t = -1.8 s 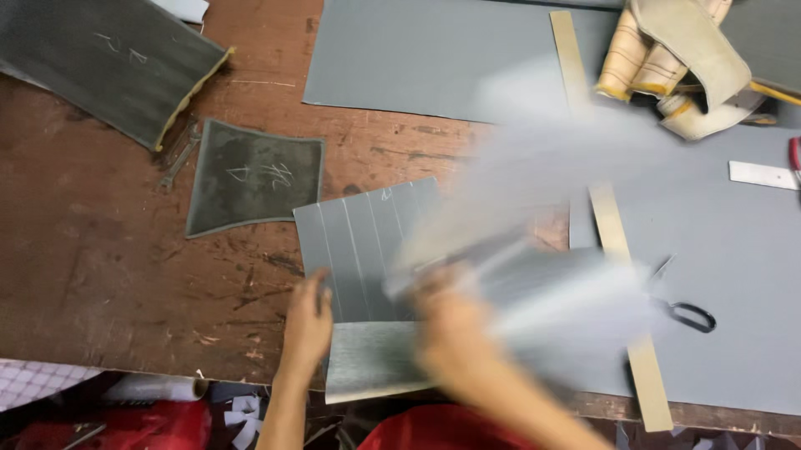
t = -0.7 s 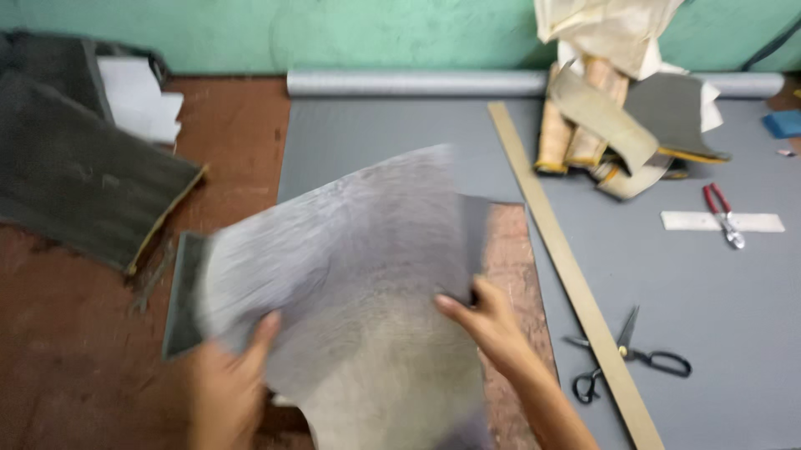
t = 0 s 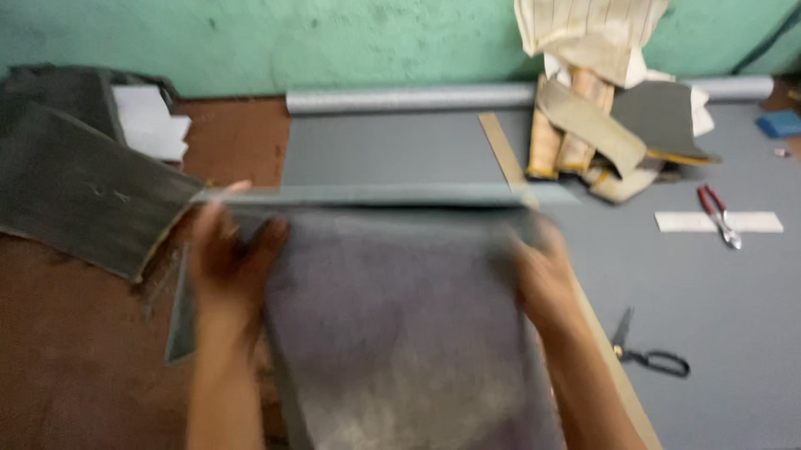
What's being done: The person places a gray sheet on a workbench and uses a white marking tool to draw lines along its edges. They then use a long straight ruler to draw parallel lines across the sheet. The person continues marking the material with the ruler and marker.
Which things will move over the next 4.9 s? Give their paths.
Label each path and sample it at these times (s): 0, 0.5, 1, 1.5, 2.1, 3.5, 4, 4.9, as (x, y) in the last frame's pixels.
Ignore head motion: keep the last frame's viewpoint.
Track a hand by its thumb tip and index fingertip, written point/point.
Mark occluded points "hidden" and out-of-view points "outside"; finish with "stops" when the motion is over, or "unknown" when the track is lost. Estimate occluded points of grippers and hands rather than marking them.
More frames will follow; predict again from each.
gray vinyl sheet with pale fabric backing: (394, 275) (395, 296) (388, 285) (391, 303) (393, 299) (393, 295) (392, 288) (393, 286)
small white marking chalk: (507, 293) (502, 321) (502, 326) (510, 346) (506, 350) hidden hidden hidden
left hand: (260, 244)/(230, 215) (346, 365)/(326, 352) (347, 363)/(323, 349) (337, 367)/(331, 369) (344, 371)/(334, 365) (340, 366)/(334, 374) (339, 367)/(329, 366) (355, 402)/(339, 358)
right hand: (488, 231)/(490, 234) (470, 337)/(485, 329) (463, 344)/(481, 329) (475, 365)/(491, 352) (484, 364)/(491, 365) (481, 358)/(490, 361) (489, 358)/(494, 360) (479, 372)/(489, 357)

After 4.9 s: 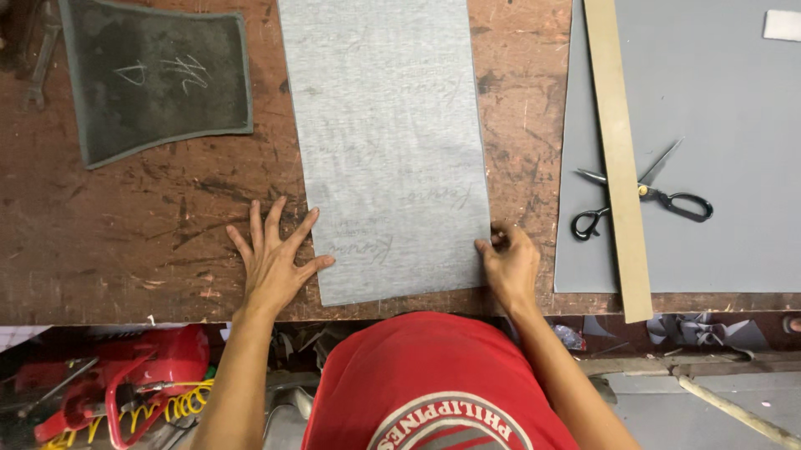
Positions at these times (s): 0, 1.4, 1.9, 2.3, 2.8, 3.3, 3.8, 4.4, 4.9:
gray vinyl sheet with pale fabric backing: (388, 131) (387, 133) (390, 154) (393, 159) (396, 161) (398, 166) (614, 220) (408, 169) (394, 183)
small white marking chalk: hidden (507, 221) (507, 225) (523, 220) (520, 212) (518, 204) (520, 188) (524, 170) (525, 179)
left hand: (336, 265)/(317, 216) (336, 261)/(309, 209) (330, 245)/(307, 209) (329, 239)/(307, 207) (333, 242)/(315, 209) (352, 238)/(339, 191) (512, 158)/(539, 144) (341, 190)/(309, 176) (344, 229)/(329, 202)
right hand: (479, 245)/(494, 229) (479, 251)/(492, 220) (477, 252)/(492, 219) (487, 234)/(504, 212) (486, 216)/(498, 201) (490, 215)/(495, 202) (760, 158)/(746, 145) (481, 194)/(503, 180) (480, 201)/(506, 178)

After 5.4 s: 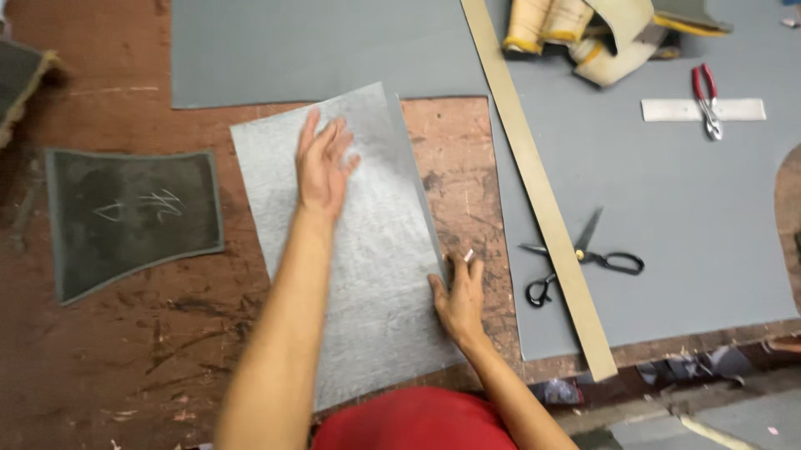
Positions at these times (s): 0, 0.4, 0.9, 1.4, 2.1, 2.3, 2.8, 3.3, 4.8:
gray vinyl sheet with pale fabric backing: (350, 244) (348, 233) (341, 242) (341, 241) (337, 238) (342, 232) (339, 232) (338, 234) (343, 239)
left hand: (328, 138)/(319, 125) (278, 292)/(246, 278) (275, 292)/(263, 285) (286, 320)/(264, 309) (277, 318)/(269, 328) stops
right hand: (433, 279)/(451, 255) (434, 281)/(447, 269) (439, 280)/(444, 279) (438, 278)/(443, 279) (435, 282)/(443, 283) (435, 281)/(444, 283) (433, 279)/(442, 283) (435, 280)/(443, 284) (440, 278)/(449, 283)

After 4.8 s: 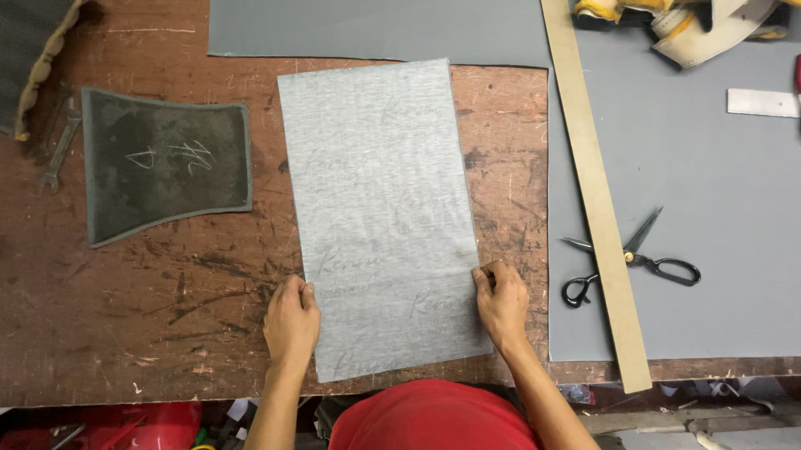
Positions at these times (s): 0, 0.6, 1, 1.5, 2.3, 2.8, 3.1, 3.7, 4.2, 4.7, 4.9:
gray vinyl sheet with pale fabric backing: (384, 219) (386, 218) (385, 215) (385, 221) (396, 223) (385, 208) (383, 191) (381, 183) stops
small white marking chalk: hidden hidden hidden hidden (490, 231) (458, 115) (442, 78) (440, 83) (432, 91) (424, 92) (423, 90)
left hand: (310, 286)/(305, 296) (311, 286)/(304, 293) (312, 291)/(305, 300) (313, 293)/(305, 304) (419, 105)/(420, 88) (418, 105)/(413, 92) (416, 103)/(411, 92) (416, 103)/(416, 97) (413, 110)/(417, 101) stops
right hand: (477, 272)/(485, 277) (477, 274)/(484, 277) (476, 274)/(485, 279) (477, 277)/(486, 282) (492, 239)/(490, 224) (463, 121)/(458, 113) (449, 90)/(434, 76) (431, 98)/(431, 88) (434, 92)/(433, 84) (430, 93)/(429, 90) (428, 91)/(427, 88)

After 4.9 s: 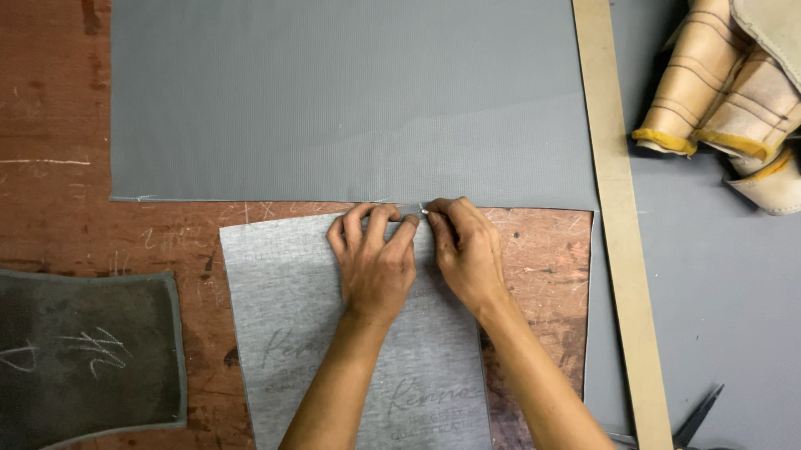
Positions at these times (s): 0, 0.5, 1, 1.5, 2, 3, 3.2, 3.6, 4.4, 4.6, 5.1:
gray vinyl sheet with pale fabric backing: (360, 373) (362, 373) (363, 371) (360, 370) (357, 363) (358, 358) (357, 355) (356, 364) (358, 371) (360, 372) (364, 377)
small white marking chalk: (425, 211) (435, 204) (438, 215) (395, 221) (400, 216) (423, 239) (422, 242) (421, 226) (391, 235) (405, 225) (405, 226)
left hand: (411, 232)/(415, 220) (412, 231)/(415, 218) (373, 237)/(381, 232) (375, 241)/(381, 232) (370, 254)/(380, 236) (375, 258)/(374, 250) (375, 264)/(374, 258) (377, 262)/(382, 235) (380, 266)/(383, 237) (380, 268)/(384, 238) (344, 274)/(345, 248)
right hand: (434, 215)/(432, 206) (436, 221)/(425, 203) (434, 231)/(424, 215) (405, 230)/(398, 207) (408, 221)/(403, 213) (413, 259)/(407, 247) (412, 259)/(406, 246) (409, 244)/(406, 228) (402, 242)/(400, 235) (415, 240)/(407, 226) (402, 243)/(391, 224)

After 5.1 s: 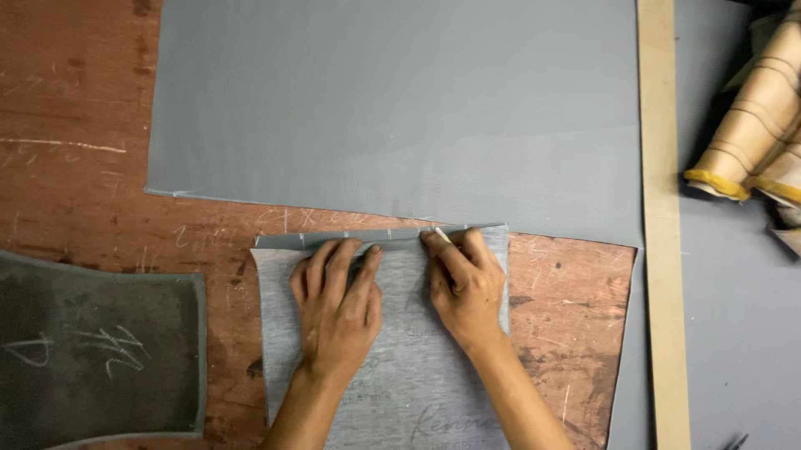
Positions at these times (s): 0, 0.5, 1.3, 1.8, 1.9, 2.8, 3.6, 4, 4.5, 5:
gray vinyl sheet with pale fabric backing: (388, 390) (388, 391) (392, 391) (395, 393) (395, 394) (390, 392) (391, 392) (390, 394) (389, 395) (389, 408)
small white marking chalk: (442, 235) (391, 247) (376, 252) (366, 255) (364, 256) hidden (297, 258) (294, 253) (356, 316) hidden
left hand: (371, 278)/(375, 251) (373, 280)/(373, 250) (375, 280)/(372, 251) (332, 285)/(329, 256) (334, 288)/(329, 258) (335, 287)/(326, 253) (291, 291)/(284, 258) (291, 291)/(283, 258) (294, 291)/(289, 256) (248, 287)/(227, 256)
right hand: (436, 252)/(429, 232) (402, 255)/(400, 240) (416, 262)/(397, 232) (397, 258)/(385, 232) (372, 263)/(366, 241) (368, 272)/(341, 242) (304, 264)/(299, 250) (300, 256)/(303, 253) (372, 301)/(367, 314) outside

